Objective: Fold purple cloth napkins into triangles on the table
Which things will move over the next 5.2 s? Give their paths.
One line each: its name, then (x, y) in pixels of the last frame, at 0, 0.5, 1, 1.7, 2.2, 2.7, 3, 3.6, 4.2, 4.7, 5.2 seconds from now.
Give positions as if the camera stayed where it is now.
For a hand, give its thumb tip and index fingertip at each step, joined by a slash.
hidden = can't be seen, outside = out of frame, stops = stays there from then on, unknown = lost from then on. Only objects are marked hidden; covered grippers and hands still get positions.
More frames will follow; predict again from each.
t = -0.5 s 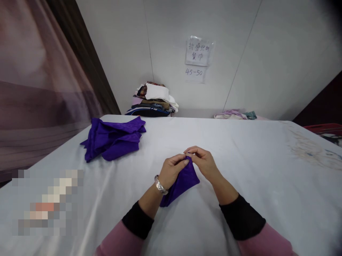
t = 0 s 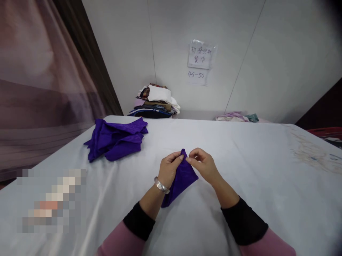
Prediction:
purple triangular folded napkin: (182, 177) (181, 176) (182, 176) (181, 181) (190, 201) (199, 198) (201, 199) (205, 204) (197, 220) stops
left hand: (185, 157)/(185, 154) (183, 154)/(185, 155) (184, 155)/(186, 157) (182, 153)/(181, 156) (187, 165)/(187, 163) (203, 204)/(197, 184) (202, 204)/(197, 184) (201, 202)/(201, 182) (202, 202)/(205, 184) (205, 208)/(202, 185) (198, 236)/(187, 198)
right hand: (187, 158)/(190, 158) (188, 159)/(189, 160) (188, 158)/(189, 160) (185, 164)/(182, 161) (195, 176)/(195, 178) (198, 174)/(200, 168) (199, 170)/(200, 165) (199, 168)/(202, 165) (179, 178)/(179, 165) (182, 173)/(181, 163) (181, 177)/(181, 165)

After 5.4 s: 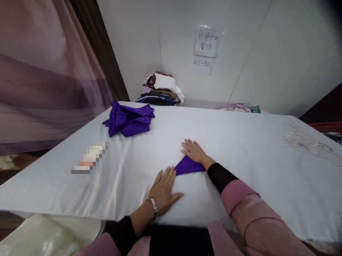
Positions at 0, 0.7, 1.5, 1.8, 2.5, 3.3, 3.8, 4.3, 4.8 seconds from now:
left hand: (182, 194)/(177, 173) (173, 175)/(173, 170) (172, 175)/(174, 176) (174, 170)/(173, 171) (194, 175)/(188, 158) (200, 170)/(192, 153) stops

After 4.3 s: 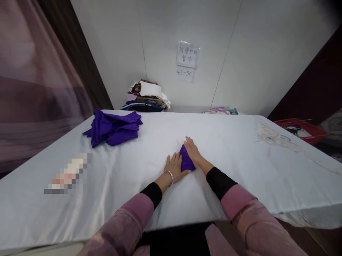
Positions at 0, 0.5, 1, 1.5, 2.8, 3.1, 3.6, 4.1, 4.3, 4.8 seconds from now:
purple triangular folded napkin: (185, 160) (185, 160) (185, 160) (185, 160) (174, 159) (171, 160) (169, 161) stops
left hand: (191, 170)/(182, 155) (190, 172)/(184, 155) (177, 177)/(169, 162) (185, 187)/(179, 170) (158, 160)/(163, 155) (156, 159)/(160, 153) (152, 168)/(155, 162) (153, 166)/(155, 164) stops
right hand: (183, 143)/(184, 138) (171, 153)/(172, 144) unknown

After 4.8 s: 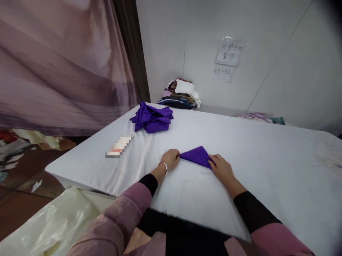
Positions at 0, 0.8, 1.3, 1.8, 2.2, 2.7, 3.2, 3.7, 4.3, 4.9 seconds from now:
left hand: (178, 157)/(180, 156) (206, 161)/(205, 151) (204, 161)/(204, 151) (200, 161)/(204, 151) unknown
right hand: (210, 161)/(208, 155) (209, 160)/(208, 155) (219, 166)/(220, 158) (195, 175)/(198, 159) (197, 168)/(201, 153) stops

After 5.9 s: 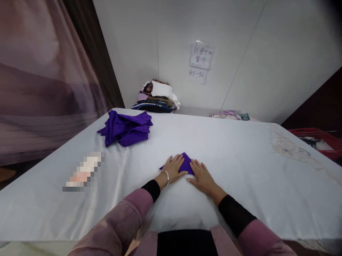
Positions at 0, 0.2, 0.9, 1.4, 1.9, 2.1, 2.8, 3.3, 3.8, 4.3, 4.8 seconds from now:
purple triangular folded napkin: (185, 164) (185, 164) (185, 164) (185, 164) (185, 164) (185, 164) (185, 164) (185, 164) (185, 164) (188, 163) (195, 165)
left hand: (187, 172)/(185, 159) (187, 171)/(184, 159) (188, 172)/(185, 158) (187, 172)/(185, 159) (173, 168)/(170, 156) (183, 166)/(178, 154) (163, 162)/(161, 154) (185, 170)/(184, 159) (182, 170)/(184, 159) (184, 160)/(182, 156) (191, 160)/(189, 159)
right hand: (188, 179)/(189, 163) (192, 182)/(193, 165) (206, 176)/(203, 171) (187, 180)/(189, 163) (186, 180)/(188, 163) (187, 180)/(189, 163) (188, 180)/(189, 164) (188, 180)/(190, 164) (179, 172)/(182, 157) (189, 179)/(190, 163) (195, 171)/(197, 152)

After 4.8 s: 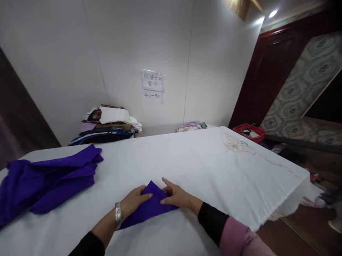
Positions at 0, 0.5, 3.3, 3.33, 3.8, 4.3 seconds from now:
purple triangular folded napkin: (151, 204) (162, 186) (202, 142) stops
left hand: (154, 194)/(154, 192) (162, 178)/(162, 177) unknown
right hand: (162, 206)/(163, 179) (181, 176)/(176, 174) (202, 145)/(200, 144) (202, 145)/(200, 144) (203, 146)/(204, 142) (205, 149)/(207, 145)

